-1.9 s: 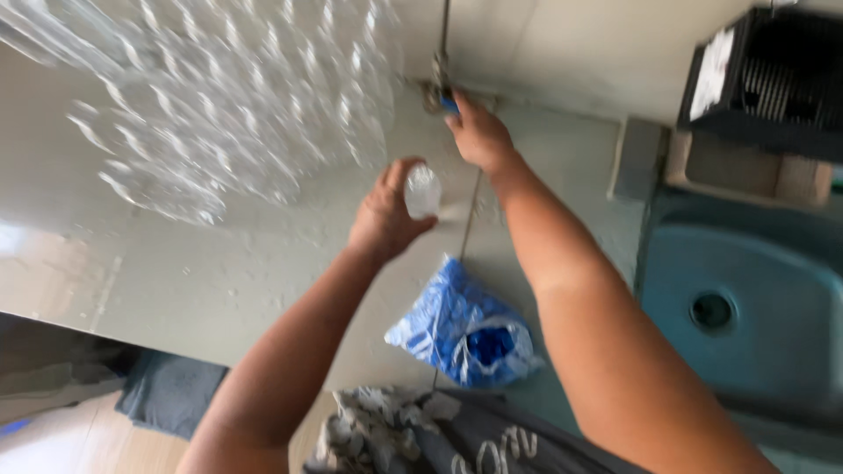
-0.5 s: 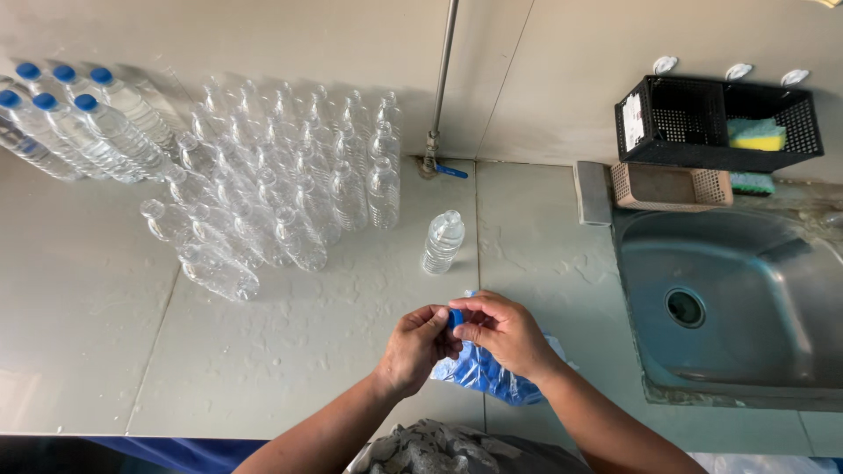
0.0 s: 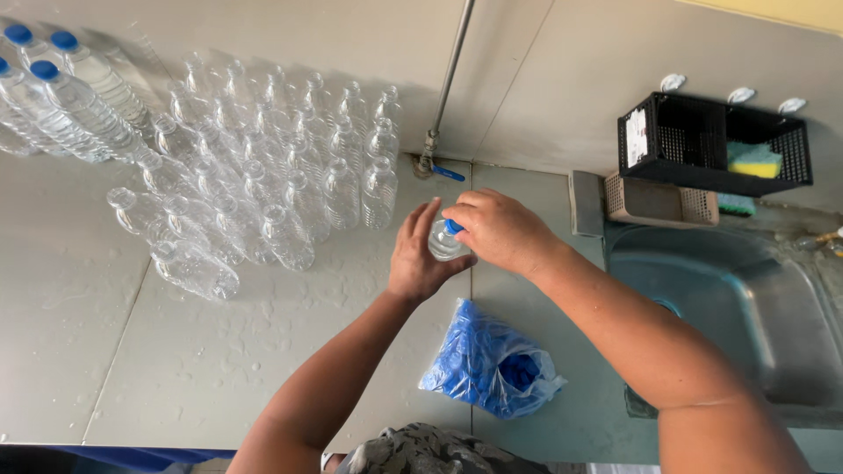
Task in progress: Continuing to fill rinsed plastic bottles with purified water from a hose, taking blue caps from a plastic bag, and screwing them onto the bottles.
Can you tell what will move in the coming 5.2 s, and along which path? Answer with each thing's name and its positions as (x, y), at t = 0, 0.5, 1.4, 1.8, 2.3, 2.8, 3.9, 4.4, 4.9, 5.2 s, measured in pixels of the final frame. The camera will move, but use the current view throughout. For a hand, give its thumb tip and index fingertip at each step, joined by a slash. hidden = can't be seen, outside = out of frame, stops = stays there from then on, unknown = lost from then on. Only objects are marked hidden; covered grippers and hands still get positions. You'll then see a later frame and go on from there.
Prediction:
clear plastic bottle: (445, 241) (448, 239) (443, 242) (428, 309) (400, 298) (390, 287) outside outside stops
clear plastic bottle: (196, 273) (196, 273) (196, 273) (196, 273) (196, 273) (196, 273) (196, 273) (196, 273) (186, 280) (404, 279)
blue bottle cap: (453, 226) (450, 231) hidden hidden (459, 262) hidden outside hidden hidden hidden
left hand: (476, 261)/(436, 201) (473, 253)/(455, 221) (471, 257)/(447, 211) (393, 278)/(420, 288) (356, 293)/(358, 299) (381, 320)/(346, 297) outside unknown
right hand: (459, 237)/(455, 219) (457, 234)/(455, 227) (436, 218)/(462, 219) (453, 292)/(495, 286) (431, 258)/(471, 268) (428, 237)/(434, 256) (297, 331)/(302, 341) (325, 324)/(337, 328) (441, 213)/(452, 212) (440, 178)/(445, 176)

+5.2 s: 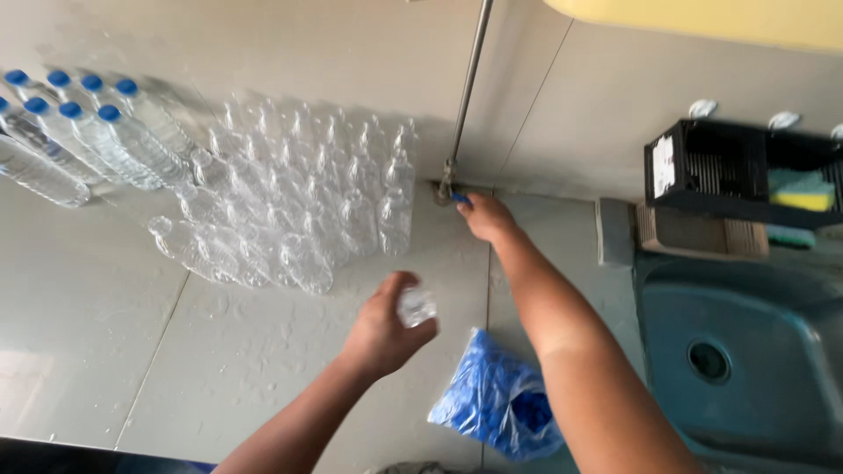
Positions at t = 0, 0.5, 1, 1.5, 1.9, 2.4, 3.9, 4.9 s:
clear plastic bottle: (416, 305) (458, 270) stops
left hand: (429, 330)/(417, 285) (483, 282)/(469, 247) (484, 277)/(467, 245) (483, 276)/(466, 244) (484, 277)/(467, 245) (482, 276)/(466, 244) (485, 277)/(467, 244) (479, 280)/(463, 243)
right hand: (460, 204)/(466, 201) (466, 192)/(470, 204) stops

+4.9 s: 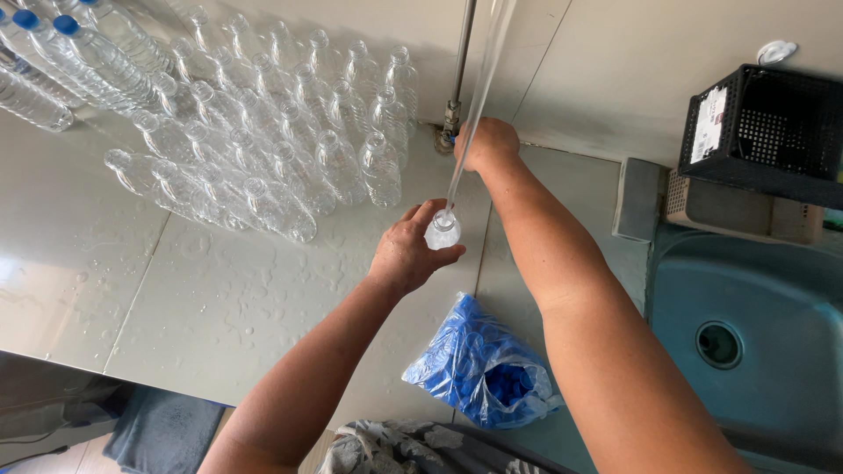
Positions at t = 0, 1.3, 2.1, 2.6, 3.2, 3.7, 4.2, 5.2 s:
right hand: (464, 144)/(471, 158) (468, 143)/(471, 149) (472, 141)/(468, 146) (471, 146)/(471, 151) (469, 147)/(471, 154) (466, 151)/(470, 158) (470, 150)/(472, 156) (469, 162)/(472, 153)

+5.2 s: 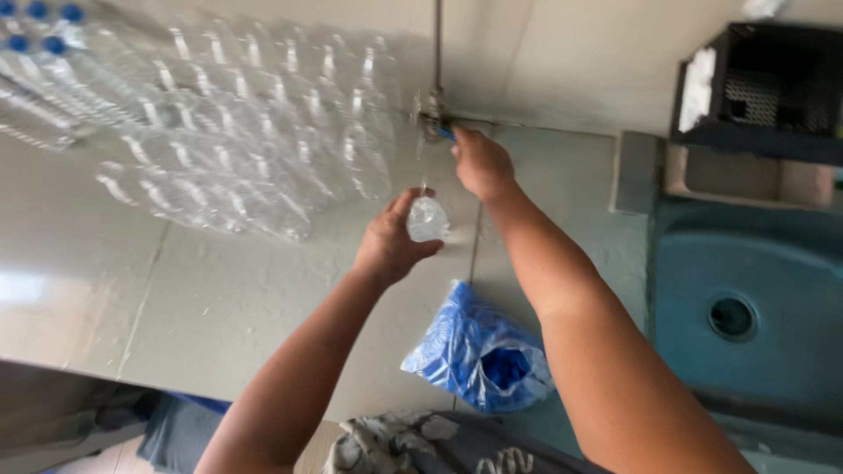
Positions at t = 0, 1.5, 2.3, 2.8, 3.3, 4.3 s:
clear plastic bottle: (425, 220) (413, 232) (404, 225) (303, 298) (298, 331) (104, 363)
blue bottle cap: hidden (409, 218) (411, 209) (302, 271) (328, 308) hidden
left hand: (439, 249)/(430, 196) (455, 249)/(444, 199) (448, 243)/(442, 191) (350, 239)/(398, 254) (344, 271)/(372, 288) (159, 318)/(192, 313)
right hand: (458, 152)/(461, 142) (422, 223)/(423, 200) (410, 216)/(448, 201) (312, 252)/(367, 249) (332, 279)/(378, 277) (130, 297)/(157, 303)

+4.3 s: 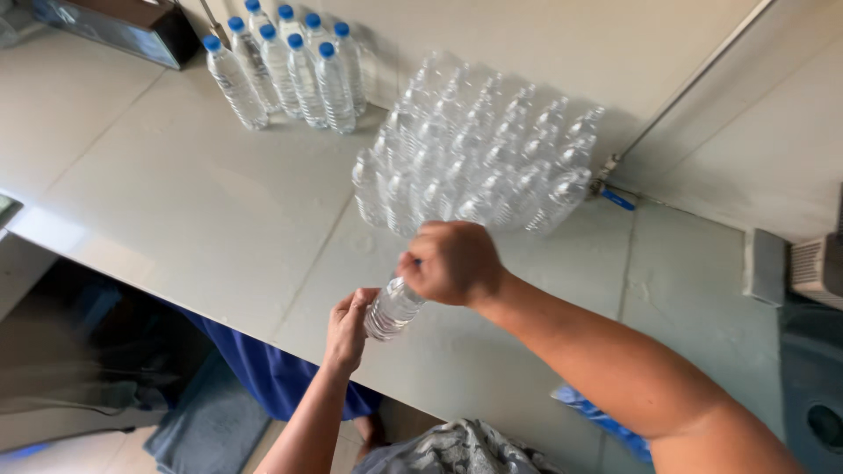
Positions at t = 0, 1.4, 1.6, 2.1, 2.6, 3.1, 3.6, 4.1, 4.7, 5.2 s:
clear plastic bottle: (394, 307) hidden hidden (312, 24) (312, 24) (312, 24) (312, 24) (312, 24) (312, 24) hidden
clear plastic bottle: (370, 191) (356, 176) (326, 198) (612, 276) (621, 271) (620, 260) (619, 256) (620, 262) (612, 262) (611, 260)
blue valve handle: (618, 199) (618, 199) (618, 199) (592, 192) (601, 190) (603, 188) (587, 187) (607, 191) stops
left hand: (367, 286)/(383, 290) (367, 198)/(344, 153) (357, 227)/(303, 164) (613, 304)/(617, 253) (624, 296)/(625, 248) (622, 286)/(619, 239) (622, 285)/(615, 235) (620, 287)/(618, 236) (617, 285)/(611, 237) (617, 286)/(609, 237)
right hand: (412, 255)/(432, 266) (612, 165)/(621, 162) (648, 225)/(659, 222) (603, 192)/(599, 202) (614, 190)/(611, 199) (614, 189)/(611, 196) (588, 186)/(600, 195) (607, 191)/(607, 190) (614, 210)/(621, 187) (617, 205)/(620, 187)

